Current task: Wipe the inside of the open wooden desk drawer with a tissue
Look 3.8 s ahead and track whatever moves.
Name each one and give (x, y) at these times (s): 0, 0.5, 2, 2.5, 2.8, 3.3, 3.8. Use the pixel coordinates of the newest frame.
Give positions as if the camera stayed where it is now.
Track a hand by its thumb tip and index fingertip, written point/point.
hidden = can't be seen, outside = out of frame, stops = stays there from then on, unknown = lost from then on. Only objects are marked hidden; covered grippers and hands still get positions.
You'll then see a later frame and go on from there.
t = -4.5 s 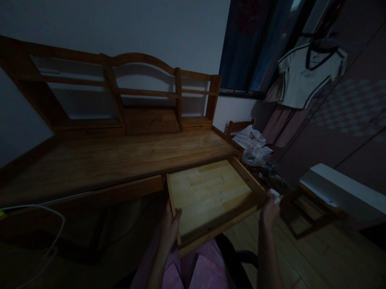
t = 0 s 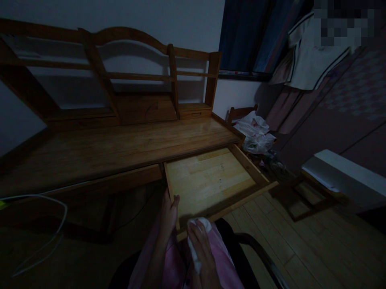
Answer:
white tissue: (198, 234) (201, 233) (216, 223) (195, 231) (190, 233) (207, 226) (187, 232)
right hand: (191, 257)/(191, 231) (204, 257)/(198, 231) (219, 238)/(213, 218) (202, 248)/(191, 225) (195, 257)/(183, 235) (210, 243)/(201, 222) (194, 256)/(180, 234)

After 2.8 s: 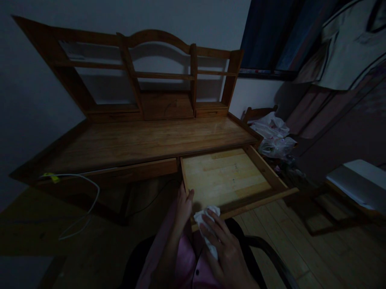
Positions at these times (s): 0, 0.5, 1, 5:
white tissue: (207, 225) (223, 220) (203, 223) hidden
right hand: (211, 247)/(200, 225) (226, 237)/(218, 216) (209, 247)/(198, 223) unknown

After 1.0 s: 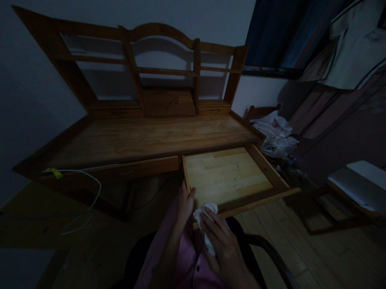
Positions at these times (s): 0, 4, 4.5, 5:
white tissue: (206, 221) hidden (266, 211) hidden

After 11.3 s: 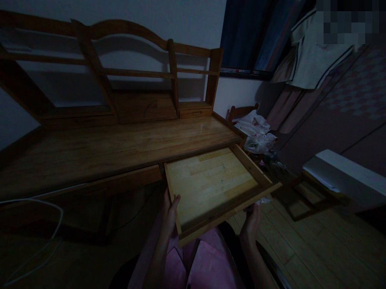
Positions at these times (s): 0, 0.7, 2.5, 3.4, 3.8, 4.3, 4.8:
white tissue: (261, 202) (260, 203) (259, 206) (259, 205) (259, 205) (265, 200) (269, 198)
right hand: (258, 206)/(249, 205) (261, 207)/(253, 212) (263, 208)/(254, 209) unknown

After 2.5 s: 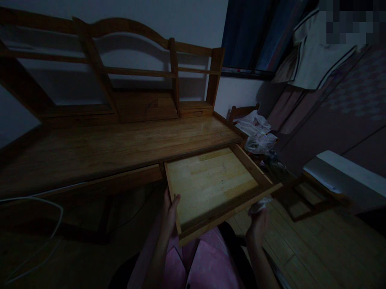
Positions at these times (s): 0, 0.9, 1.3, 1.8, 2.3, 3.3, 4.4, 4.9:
white tissue: (259, 206) (259, 205) (260, 205) (265, 201) (269, 199) (278, 194) (285, 189) (273, 196)

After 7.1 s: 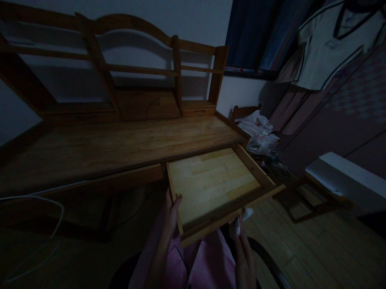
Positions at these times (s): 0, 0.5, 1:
white tissue: (240, 222) (236, 224) (232, 227)

